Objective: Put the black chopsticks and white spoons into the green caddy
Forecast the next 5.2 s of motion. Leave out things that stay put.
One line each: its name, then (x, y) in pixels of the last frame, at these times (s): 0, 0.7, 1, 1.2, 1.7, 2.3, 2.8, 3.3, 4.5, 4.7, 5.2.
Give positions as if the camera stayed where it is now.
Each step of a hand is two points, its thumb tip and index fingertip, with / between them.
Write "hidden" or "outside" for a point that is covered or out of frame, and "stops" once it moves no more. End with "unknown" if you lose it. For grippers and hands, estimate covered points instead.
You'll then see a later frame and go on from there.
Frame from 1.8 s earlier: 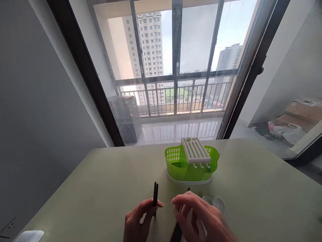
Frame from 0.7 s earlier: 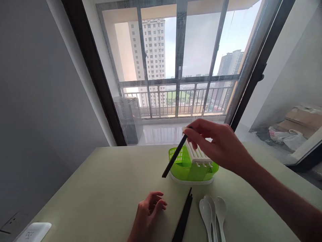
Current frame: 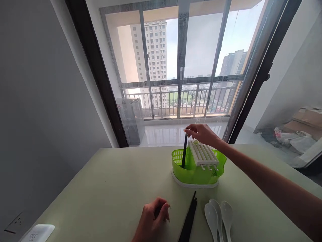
pair of black chopsticks: (187, 218) (187, 218) (179, 214) (165, 207) (150, 193) (144, 193) (153, 185) (155, 191) (175, 199) (179, 196) (200, 138)
left hand: (169, 203)/(169, 214) outside/(178, 236) (169, 233)/(170, 224) (161, 214)/(162, 206) (150, 193)/(146, 196) (143, 193)/(144, 193) (150, 191)/(148, 189) (156, 196)/(155, 198) (177, 210)/(178, 216) (176, 213)/(178, 214) (175, 206)/(180, 222)
right hand: (185, 130)/(186, 133) (182, 171)/(181, 174) (176, 172)/(173, 173) (183, 172)/(179, 172) (202, 163)/(198, 164) (203, 162)/(199, 164) (197, 167)/(192, 169) (165, 191)/(161, 182) (169, 189)/(179, 196) (174, 185)/(185, 191) (212, 111)/(218, 123)

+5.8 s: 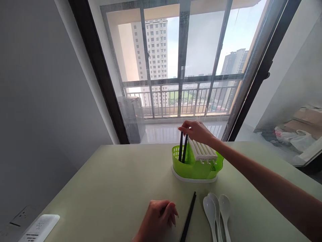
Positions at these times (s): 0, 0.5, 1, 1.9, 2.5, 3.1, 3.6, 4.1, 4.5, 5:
pair of black chopsticks: (185, 147) (188, 140) (188, 140) (188, 140) hidden hidden hidden hidden hidden hidden
pair of black chopsticks: (189, 218) (189, 218) (163, 198) (161, 179) (174, 186) (178, 192) (179, 194) stops
left hand: (174, 200)/(179, 220) outside/(178, 231) (159, 204)/(161, 201) (155, 186)/(159, 194) (170, 198)/(173, 208) (179, 213)/(183, 211) (179, 220)/(181, 209) (179, 220)/(181, 217) (180, 217)/(182, 216) (182, 222)/(174, 221)
right hand: (178, 127)/(184, 133) (180, 132)/(177, 131) (184, 164)/(181, 166) (179, 164)/(177, 164) (168, 174)/(170, 179) (173, 182)/(179, 188) (176, 179)/(182, 186) (178, 181)/(182, 186) (179, 178)/(183, 184) (179, 180)/(185, 186)

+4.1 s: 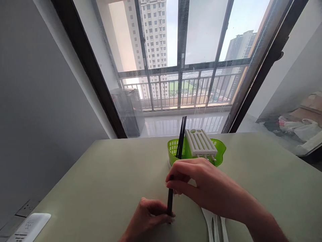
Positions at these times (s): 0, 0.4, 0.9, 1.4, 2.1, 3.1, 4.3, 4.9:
pair of black chopsticks: (171, 198) (171, 197) (172, 199) (171, 197) (170, 195) (190, 125) (178, 141) hidden
left hand: (172, 219)/(175, 216) (173, 216)/(175, 214) (175, 221)/(167, 220) (172, 218)/(173, 214) (169, 209)/(171, 208) (169, 210)/(167, 197) (167, 211)/(167, 207) (167, 205)/(168, 204)
right hand: (167, 184)/(173, 190) (169, 181)/(174, 188) (169, 183)/(176, 191) (169, 181)/(176, 189) (167, 188)/(175, 192) (200, 104)/(210, 111) (191, 141)/(191, 141) (225, 193)/(220, 189)

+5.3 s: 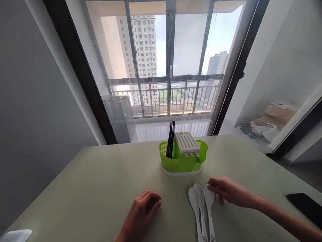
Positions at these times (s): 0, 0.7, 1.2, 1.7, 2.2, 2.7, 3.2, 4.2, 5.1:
white spoon: (209, 202) (202, 146) (177, 145) (173, 155) stops
white spoon: (200, 200) (200, 200) (200, 200) (200, 200) (200, 200) (200, 200) (201, 197) (193, 204) (169, 133)
left hand: (160, 201)/(161, 204) (159, 200)/(161, 204) (159, 201)/(162, 206) (159, 203)/(162, 207) (158, 205)/(163, 206) (157, 202)/(163, 205) (158, 202)/(162, 205) (192, 208)/(193, 215) (165, 133)/(166, 135)
right hand: (206, 186)/(214, 195) (218, 145)/(217, 143) (187, 145)/(186, 145) (180, 154)/(177, 156) (181, 162)/(177, 159) (203, 188)/(200, 183) (199, 186)/(200, 195) (185, 195)/(186, 203) (208, 169)/(201, 174)

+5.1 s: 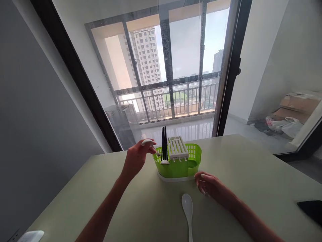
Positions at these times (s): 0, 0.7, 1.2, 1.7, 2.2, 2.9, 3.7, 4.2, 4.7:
white spoon: (149, 143) (155, 155) (157, 159) stops
white spoon: (188, 211) (188, 211) (188, 211) (189, 209) (183, 194) (147, 146) (152, 156) (186, 140) (186, 140)
green utensil caddy: (177, 161) (177, 161) (177, 161) (177, 161) (177, 161) (177, 161) (177, 161) (177, 161) (183, 160)
left hand: (150, 142)/(153, 143) (157, 156)/(161, 156) (154, 163)/(156, 155) (187, 202)/(184, 202) (183, 186)/(184, 189) (142, 144)/(144, 140) (150, 156)/(151, 152) (137, 174)/(140, 174) (137, 181)/(140, 181)
right hand: (201, 175)/(195, 180) (197, 176)/(196, 182) (197, 177)/(195, 182) (197, 177)/(196, 182) (197, 177)/(196, 182) (197, 177)/(196, 182) (197, 177)/(195, 182) (196, 175)/(197, 167) (197, 170)/(198, 165)

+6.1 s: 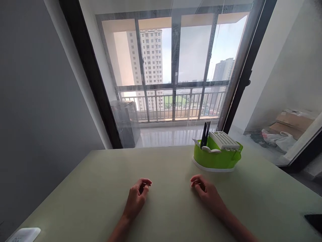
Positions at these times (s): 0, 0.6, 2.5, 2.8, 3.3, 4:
left hand: (149, 184)/(152, 186) (150, 185)/(153, 189) (150, 186)/(153, 192) stops
right hand: (195, 185)/(191, 183) (190, 186)/(186, 188) (243, 163)/(247, 162) (235, 160)/(238, 159) (233, 159)/(235, 160) (228, 162)/(226, 160)

